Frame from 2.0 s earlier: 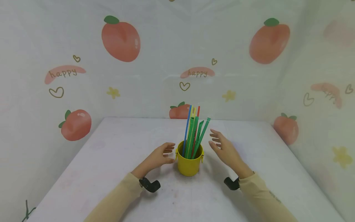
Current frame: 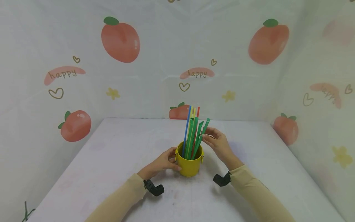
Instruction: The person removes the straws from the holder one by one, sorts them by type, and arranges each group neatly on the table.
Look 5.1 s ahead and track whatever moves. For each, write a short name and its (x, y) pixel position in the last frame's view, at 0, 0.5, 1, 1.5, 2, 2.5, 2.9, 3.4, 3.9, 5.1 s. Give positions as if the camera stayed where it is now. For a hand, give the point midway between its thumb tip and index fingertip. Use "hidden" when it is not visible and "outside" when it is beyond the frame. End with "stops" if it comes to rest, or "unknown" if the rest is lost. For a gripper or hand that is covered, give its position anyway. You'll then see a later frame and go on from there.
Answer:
wide green straw: (200, 140) (200, 140) (200, 140) (200, 140) (200, 140) (200, 140) (201, 140) (203, 139) (212, 128) (214, 141)
right hand: (202, 133) (201, 134) (200, 134) (200, 134) (200, 135) (200, 136) (200, 136) (204, 134) (217, 119) (215, 125)

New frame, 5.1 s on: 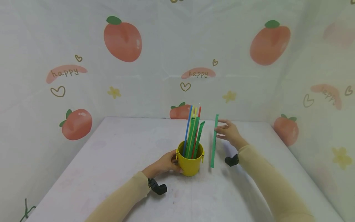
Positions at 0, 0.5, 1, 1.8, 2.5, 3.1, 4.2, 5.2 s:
wide green straw: (215, 141) (210, 152) (208, 156) stops
right hand: (216, 125) (209, 138) (206, 142) (205, 143) (205, 143) (205, 142) (209, 119) (203, 128)

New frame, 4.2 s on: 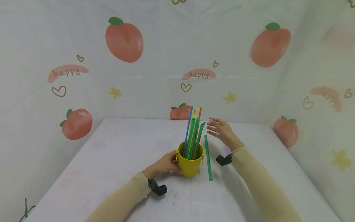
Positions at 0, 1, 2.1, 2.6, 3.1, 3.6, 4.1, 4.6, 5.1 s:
wide green straw: (199, 141) (199, 141) (198, 142) (198, 142) (200, 139) (205, 133) (218, 120) (217, 134) (216, 146)
right hand: (209, 120) (203, 129) (198, 139) (197, 140) (200, 136) (207, 126) (221, 108) (218, 120) (214, 133)

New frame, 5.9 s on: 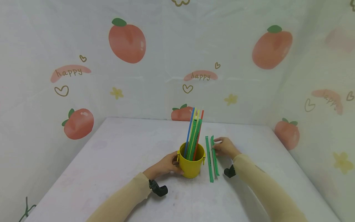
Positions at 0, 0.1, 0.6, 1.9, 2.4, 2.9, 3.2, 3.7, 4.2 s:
right hand: (213, 145) (213, 146) (212, 147) (212, 147) (211, 147) (211, 147) (212, 146) (213, 138) (213, 127)

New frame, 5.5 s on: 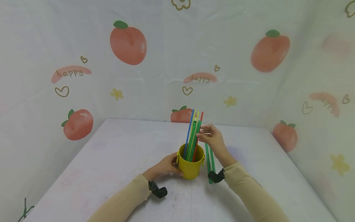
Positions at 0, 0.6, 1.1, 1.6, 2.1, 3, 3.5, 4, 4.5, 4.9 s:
wide green straw: (195, 142) (194, 143) (194, 143) (194, 142) (194, 143) (196, 142) (197, 138) (204, 129) (215, 124) (217, 130)
right hand: (198, 132) (196, 134) (196, 135) (195, 135) (195, 136) (197, 135) (199, 128) (209, 113) (220, 105) (221, 111)

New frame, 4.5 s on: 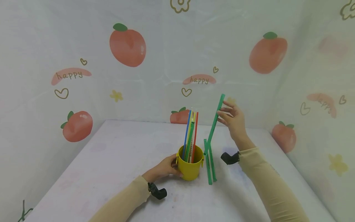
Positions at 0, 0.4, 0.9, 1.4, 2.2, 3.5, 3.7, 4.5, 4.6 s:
wide green straw: (214, 125) (217, 131) (216, 141) (219, 149) (219, 159) (216, 163) stops
right hand: (219, 106) (220, 112) (217, 124) (218, 133) (216, 144) (213, 148) stops

